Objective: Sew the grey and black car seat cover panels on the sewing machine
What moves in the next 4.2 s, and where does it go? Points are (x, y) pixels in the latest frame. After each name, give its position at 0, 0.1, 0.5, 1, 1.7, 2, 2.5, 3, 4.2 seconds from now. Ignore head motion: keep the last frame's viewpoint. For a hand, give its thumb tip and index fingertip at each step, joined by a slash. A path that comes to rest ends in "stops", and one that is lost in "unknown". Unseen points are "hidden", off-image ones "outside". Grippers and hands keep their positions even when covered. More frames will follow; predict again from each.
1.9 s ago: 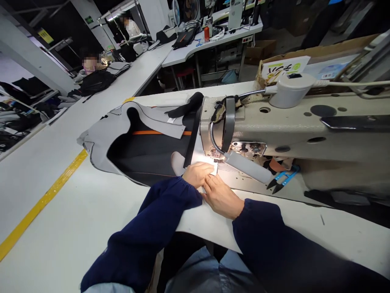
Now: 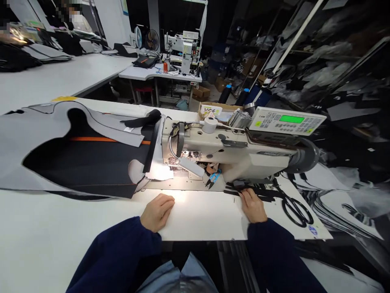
narrow black strap: (247, 195) (247, 195) (246, 195) (367, 211) (175, 210) (179, 210) (171, 203) (171, 175) hidden
left hand: (170, 205)/(177, 204) (171, 206)/(178, 204) (193, 214)/(201, 211) (245, 215)/(242, 201) (170, 208)/(173, 215) (173, 212)/(174, 223) (165, 202)/(165, 206) (166, 171)/(167, 171) (163, 173)/(169, 167)
right hand: (241, 193)/(240, 193) (241, 194)/(241, 194) (242, 194)/(241, 195) (354, 214)/(362, 208) (184, 209)/(184, 212) (186, 207)/(186, 211) (178, 201)/(175, 203) (167, 190)/(167, 187) (171, 186)/(168, 183)

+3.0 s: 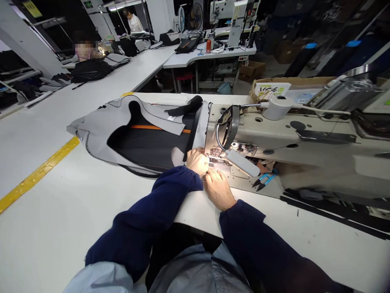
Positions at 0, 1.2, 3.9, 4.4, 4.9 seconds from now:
grey and black car seat cover with orange stripe: (144, 140) (145, 140) (127, 157) (127, 157) (123, 159)
narrow black strap: (209, 166) hidden (162, 195) (162, 195) (167, 198)

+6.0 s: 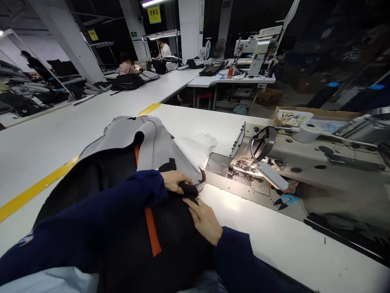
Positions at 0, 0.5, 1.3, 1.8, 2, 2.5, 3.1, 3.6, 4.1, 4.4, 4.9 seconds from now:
grey and black car seat cover with orange stripe: (131, 199) (137, 197) (152, 182) (155, 186) (153, 186) (152, 181) (152, 181) (152, 179) (151, 181) (151, 181) (150, 185)
left hand: (182, 190)/(190, 185) (189, 212)/(189, 208) (215, 176)/(221, 172) (228, 183)/(229, 178) (224, 180)/(229, 175) (222, 184)/(228, 177) (229, 183)/(229, 178) (220, 178)/(227, 174) (223, 174)/(223, 172) (226, 177)/(223, 174) (226, 176)/(222, 173)
right hand: (192, 210)/(183, 199) (202, 205)/(191, 195) (225, 197)/(218, 187) (223, 195)/(221, 194) (223, 197)/(217, 199) (223, 199)/(217, 197) (222, 200)/(217, 195) (221, 200)/(215, 196) (230, 193)/(229, 181) (230, 191)/(226, 185) (222, 199)/(216, 191)

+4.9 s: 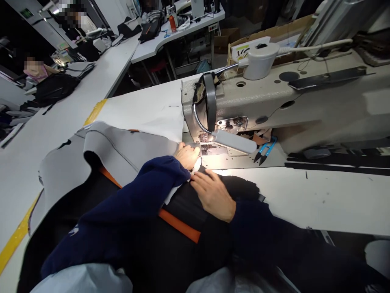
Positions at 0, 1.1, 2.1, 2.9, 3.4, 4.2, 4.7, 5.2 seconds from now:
grey and black car seat cover with orange stripe: (131, 199) (141, 199) (142, 196) (148, 190) (149, 193) (143, 177) (137, 177) (133, 176)
left hand: (199, 155)/(195, 153) (199, 148)/(197, 149) (200, 148)/(198, 148) (187, 151)/(198, 149) (204, 160)/(206, 158) (204, 159)/(205, 161) (202, 162)/(205, 163) (203, 162)/(206, 157)
right hand: (198, 187)/(190, 180) (211, 161)/(206, 153) (213, 159)/(207, 151) (220, 164)/(214, 161) (218, 161)/(212, 157) (218, 162)/(213, 158) (217, 216)/(201, 191) (219, 206)/(200, 189)

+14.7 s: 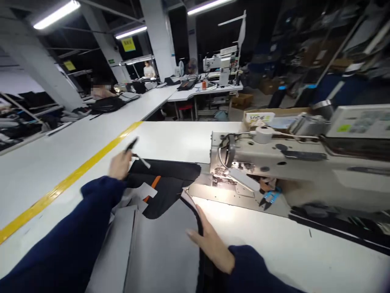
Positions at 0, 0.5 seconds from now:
grey and black car seat cover with orange stripe: (152, 224) (133, 232)
right hand: (192, 231)/(194, 208) (193, 204)/(187, 197)

